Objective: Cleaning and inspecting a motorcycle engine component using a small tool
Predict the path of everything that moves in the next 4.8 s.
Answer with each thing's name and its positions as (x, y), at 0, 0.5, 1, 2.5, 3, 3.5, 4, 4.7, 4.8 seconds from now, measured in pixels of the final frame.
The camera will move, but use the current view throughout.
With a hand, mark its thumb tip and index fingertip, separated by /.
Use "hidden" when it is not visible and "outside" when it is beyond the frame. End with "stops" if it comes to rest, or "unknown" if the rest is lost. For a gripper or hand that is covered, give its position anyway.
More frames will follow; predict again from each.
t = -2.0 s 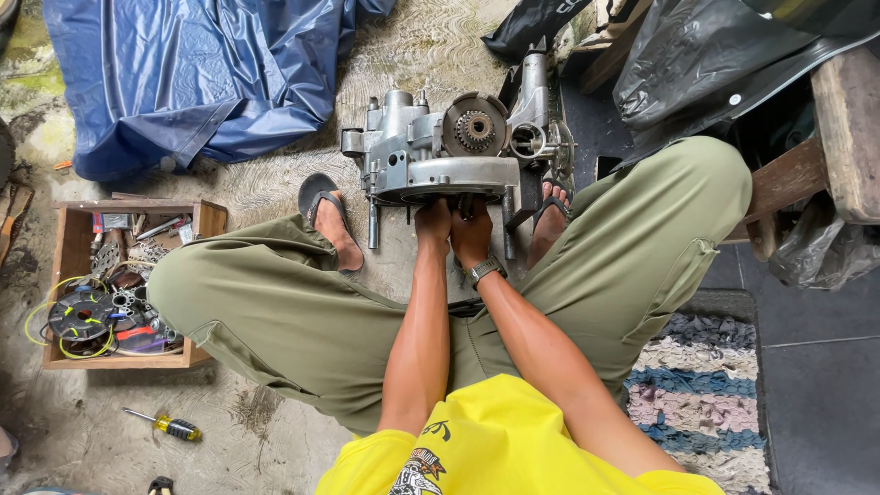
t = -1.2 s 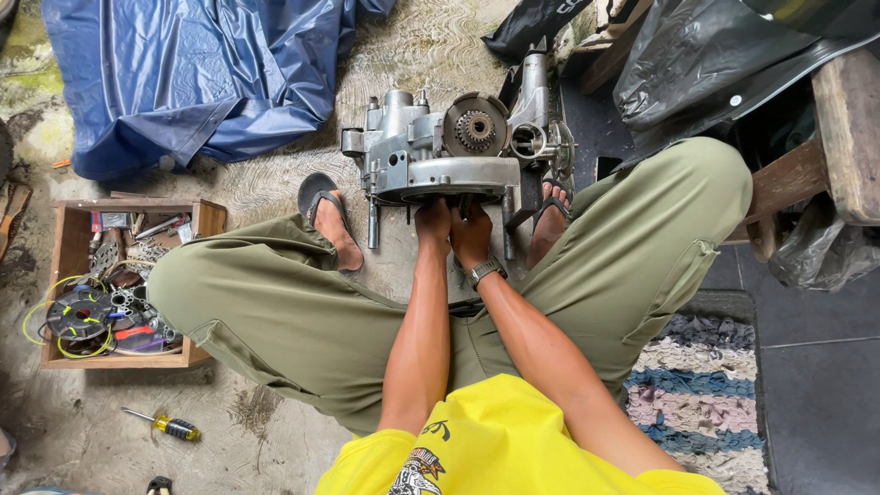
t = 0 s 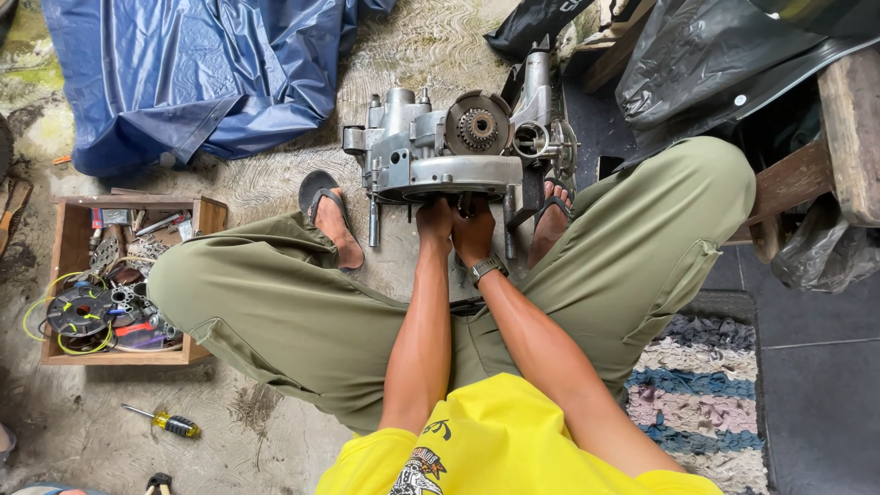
left hand: (443, 202)/(448, 206) (442, 204)/(448, 205) (442, 203)/(449, 204) (443, 198)/(447, 202) (444, 197)/(446, 200) (455, 200)/(455, 199) (464, 209)/(467, 204) (460, 211)/(457, 215) (460, 210)/(457, 216)
right hand: (463, 203)/(463, 200) (462, 202)/(462, 201) (459, 204)/(460, 200) (457, 202)/(457, 198) (458, 204)/(457, 204) (471, 227)/(471, 225) (481, 231)/(483, 233) (466, 233)/(477, 241) (469, 233)/(479, 240)

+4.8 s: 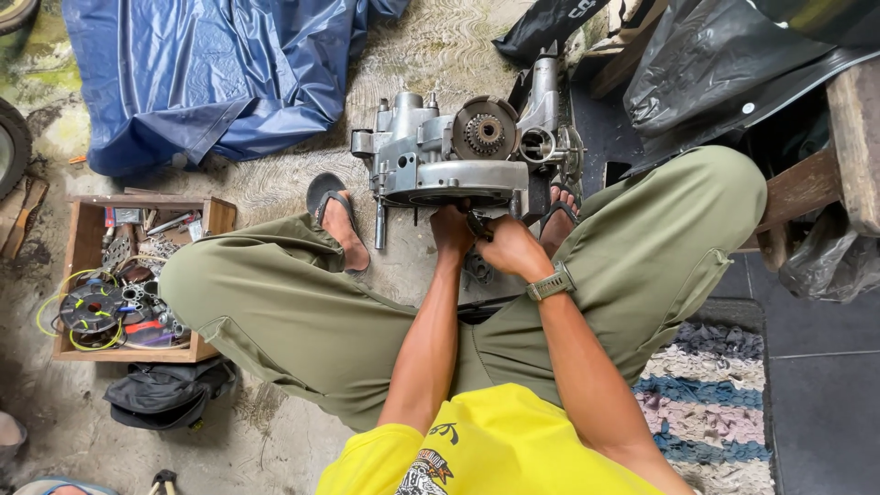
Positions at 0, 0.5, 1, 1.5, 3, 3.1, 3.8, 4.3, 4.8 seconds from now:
yellow-handled wire brush: (478, 227) (491, 236) (630, 106) (593, 129) (625, 165) (607, 181) (568, 196) (575, 200) (530, 189)
perforated metal clutch plate with hub: hidden hidden hidden hidden (571, 150) (545, 170) (436, 194) (449, 195) (470, 208)
flat metal clutch ring: hidden hidden hidden hidden hidden hidden (518, 183) (518, 189) (470, 206)
left hand: (468, 215)/(465, 221) (474, 239)/(466, 238) (497, 213)/(482, 227) (506, 227)/(507, 225) (520, 209)/(511, 178) (528, 213)/(495, 149) (454, 201)/(400, 152) (426, 205)/(422, 164) (408, 197)/(448, 169)
right hand: (477, 239)/(486, 246) (480, 239)/(474, 250) (606, 92)/(620, 118) (562, 138)/(594, 124) (598, 148)/(614, 150) (568, 165)/(585, 162) (552, 164)/(555, 174) (563, 166)/(555, 171) (489, 184)/(499, 172)

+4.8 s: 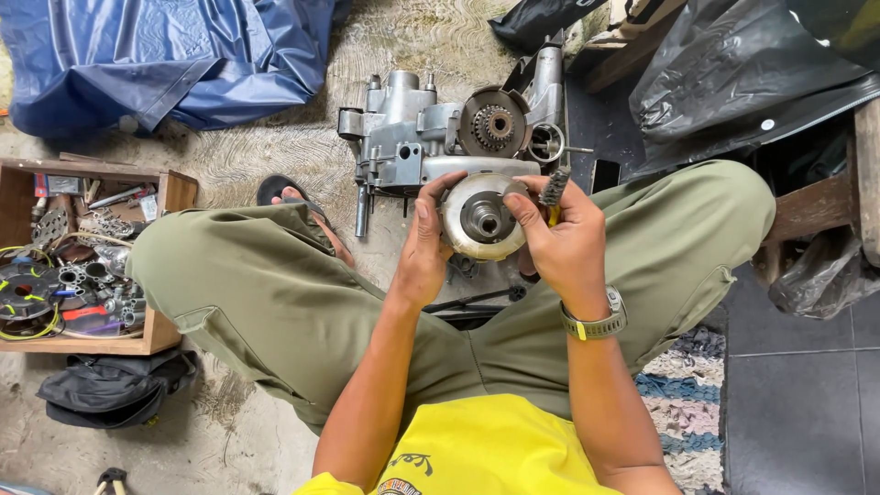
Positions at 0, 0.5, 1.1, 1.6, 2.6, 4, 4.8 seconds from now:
yellow-handled wire brush: (554, 202) (544, 198) (543, 201) (533, 210) (516, 252) stops
flat metal clutch ring: (487, 216) (483, 217) (482, 218) (476, 219) (484, 221) (471, 224) (471, 225)
left hand: (420, 202)/(462, 171) (441, 208)/(464, 175) (449, 211)/(461, 193) (450, 205)/(456, 207) (435, 195)/(455, 205) (394, 187)/(467, 185) (382, 196)/(469, 188)
right hand: (510, 193)/(521, 180) (502, 191)/(519, 181) (504, 192)/(522, 183) (506, 198)/(518, 184) (453, 255)/(499, 177) (462, 271)/(475, 188) (467, 273)/(473, 190)

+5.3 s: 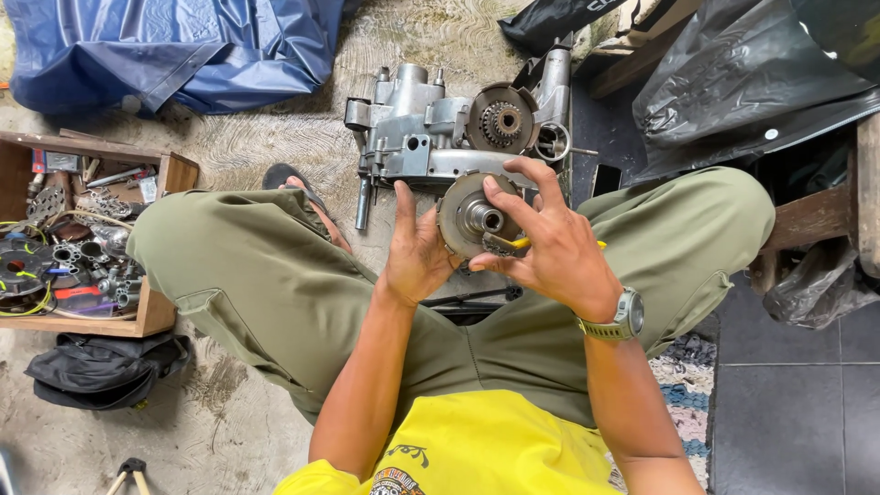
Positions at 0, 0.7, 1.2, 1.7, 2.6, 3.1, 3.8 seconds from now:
right hand: (470, 267)/(486, 186) (461, 259)/(486, 177) (464, 261)/(482, 177) (480, 276)/(473, 182) (471, 263)/(485, 165) (480, 262)/(492, 163) (477, 258)/(509, 159)

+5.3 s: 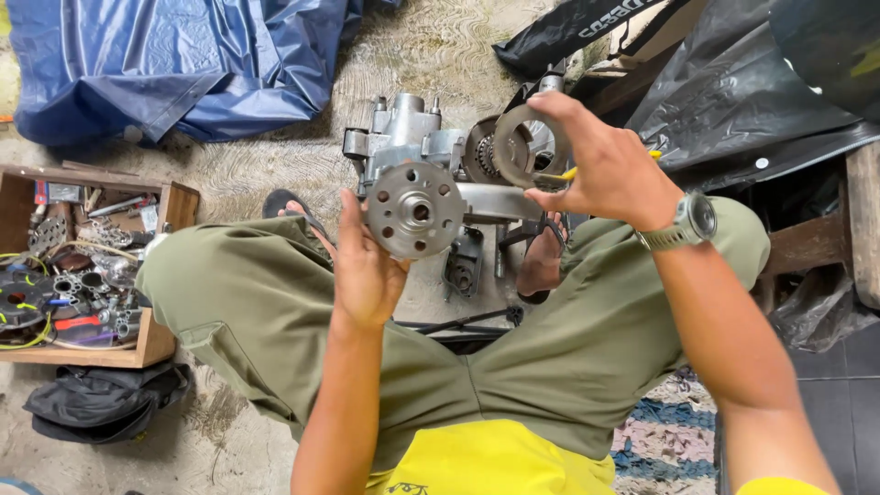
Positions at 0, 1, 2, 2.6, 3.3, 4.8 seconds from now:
yellow-handled wire brush: (573, 173) (568, 135) (564, 129) (572, 85) (547, 87) (555, 79)
perforated metal clutch plate with hub: (414, 210) (422, 70) (453, 63) (490, 98) (496, 83) (514, 83)
flat metal clutch ring: (532, 147) (501, 127) (509, 137) stops
left hand: (349, 190)/(409, 172) (386, 19)/(412, 41) (423, 5)/(447, 39) (465, 48)/(493, 68) (447, 30)/(500, 26) (492, 28)/(545, 52)
right hand: (534, 198)/(535, 102) (551, 179)/(475, 117) (538, 179)/(479, 109) (533, 104)/(532, 56) (548, 96)/(556, 80) (543, 90)/(560, 92)

